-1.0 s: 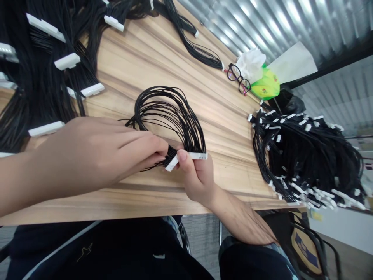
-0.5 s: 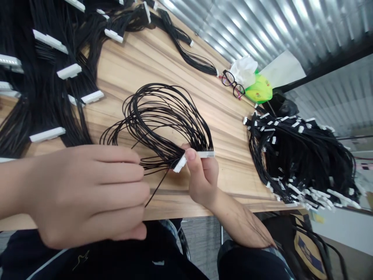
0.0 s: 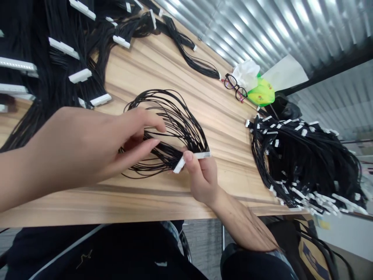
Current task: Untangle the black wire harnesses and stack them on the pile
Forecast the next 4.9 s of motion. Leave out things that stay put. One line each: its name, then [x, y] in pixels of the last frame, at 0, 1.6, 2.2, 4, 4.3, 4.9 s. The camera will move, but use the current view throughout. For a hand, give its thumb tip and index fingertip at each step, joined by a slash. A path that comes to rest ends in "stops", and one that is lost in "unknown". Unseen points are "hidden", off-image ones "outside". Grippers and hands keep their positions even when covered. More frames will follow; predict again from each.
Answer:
black wire harness with white connectors: [169, 128] [135, 178] [136, 184] [179, 129] [175, 127] [170, 129]
left hand: [150, 140]/[153, 127] [146, 140]/[165, 147] [167, 148]/[173, 156] unknown

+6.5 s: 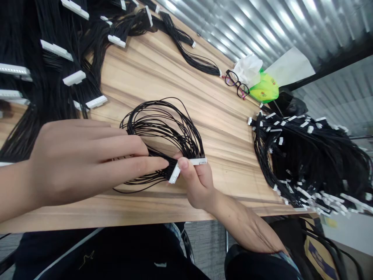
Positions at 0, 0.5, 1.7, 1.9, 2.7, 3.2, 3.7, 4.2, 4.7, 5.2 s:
black wire harness with white connectors: [164, 136] [165, 133] [130, 173] [122, 191] [161, 144] [161, 135] [163, 137] [160, 135] [160, 131] [161, 136]
left hand: [131, 154]/[161, 163] [137, 153]/[152, 159] unknown
right hand: [178, 160]/[167, 179] [175, 158]/[166, 180] [165, 180]/[168, 202] [164, 203]/[171, 220] [178, 163]/[168, 185] [174, 160]/[163, 178] [176, 162]/[167, 176] [164, 168]/[162, 187] [180, 147]/[170, 171] [179, 153]/[167, 178]

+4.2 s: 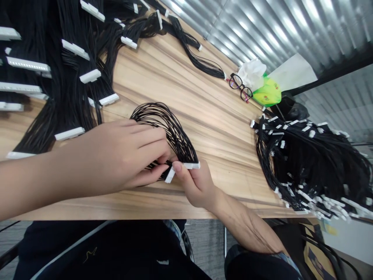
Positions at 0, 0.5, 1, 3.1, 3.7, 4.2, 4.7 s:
black wire harness with white connectors: [169, 132] [169, 129] [171, 133] [171, 133] [168, 140] [162, 126] [351, 125]
left hand: [165, 156]/[155, 160] [158, 191]/[137, 191] [155, 146]/[154, 132] [157, 147]/[161, 142] [159, 138]/[165, 146] [134, 184]/[144, 170] [264, 128]/[259, 152]
right hand: [173, 164]/[169, 183] [188, 145]/[177, 168] [187, 150]/[174, 175] [190, 148]/[174, 177] [178, 156]/[170, 184] [180, 148]/[172, 168] outside/[351, 174]

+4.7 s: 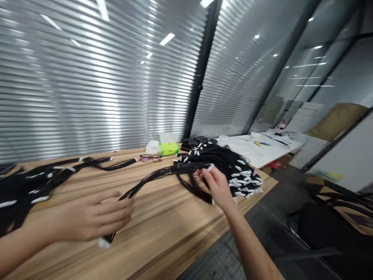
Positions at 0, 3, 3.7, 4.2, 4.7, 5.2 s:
black wire harness with white connectors: hidden [108, 252] [105, 219] [110, 221] [57, 241] [61, 246]
left hand: [117, 207]/[131, 216] outside [95, 237]/[115, 214] [106, 242]/[113, 211] [91, 237]/[95, 230] [89, 243]/[95, 232]
right hand: [202, 169]/[198, 179] [153, 237]/[161, 250] [81, 263]/[88, 262] outside/[87, 271] [67, 273]/outside [66, 278]/outside

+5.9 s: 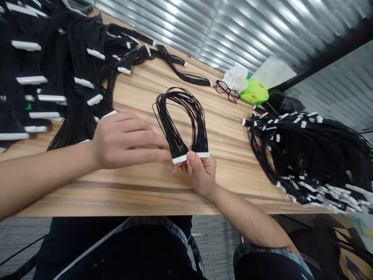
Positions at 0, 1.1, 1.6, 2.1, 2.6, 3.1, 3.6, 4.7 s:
black wire harness with white connectors: [182, 123] [194, 114] [188, 117] [184, 122] [182, 125] [190, 119] [189, 120] [176, 125]
left hand: [158, 145]/[170, 152] [160, 154]/[159, 157] unknown
right hand: [187, 151]/[170, 170] [196, 150]/[187, 166] [188, 162]/[186, 176] [188, 160]/[177, 167] [184, 159]/[176, 172] [195, 148]/[188, 165] [190, 159]/[181, 170] [182, 154]/[178, 170]

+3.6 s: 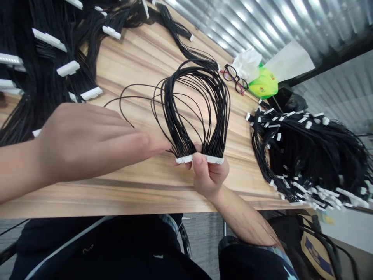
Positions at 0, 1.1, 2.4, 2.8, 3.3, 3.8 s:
black wire harness with white connectors: [194, 109] [176, 114] [184, 119] [180, 122] [184, 115] [183, 113]
right hand: [190, 157]/[179, 168] [181, 149]/[175, 167] [189, 154]/[174, 169] [182, 156]/[172, 171] [194, 145]/[186, 166] [188, 154]/[184, 167]

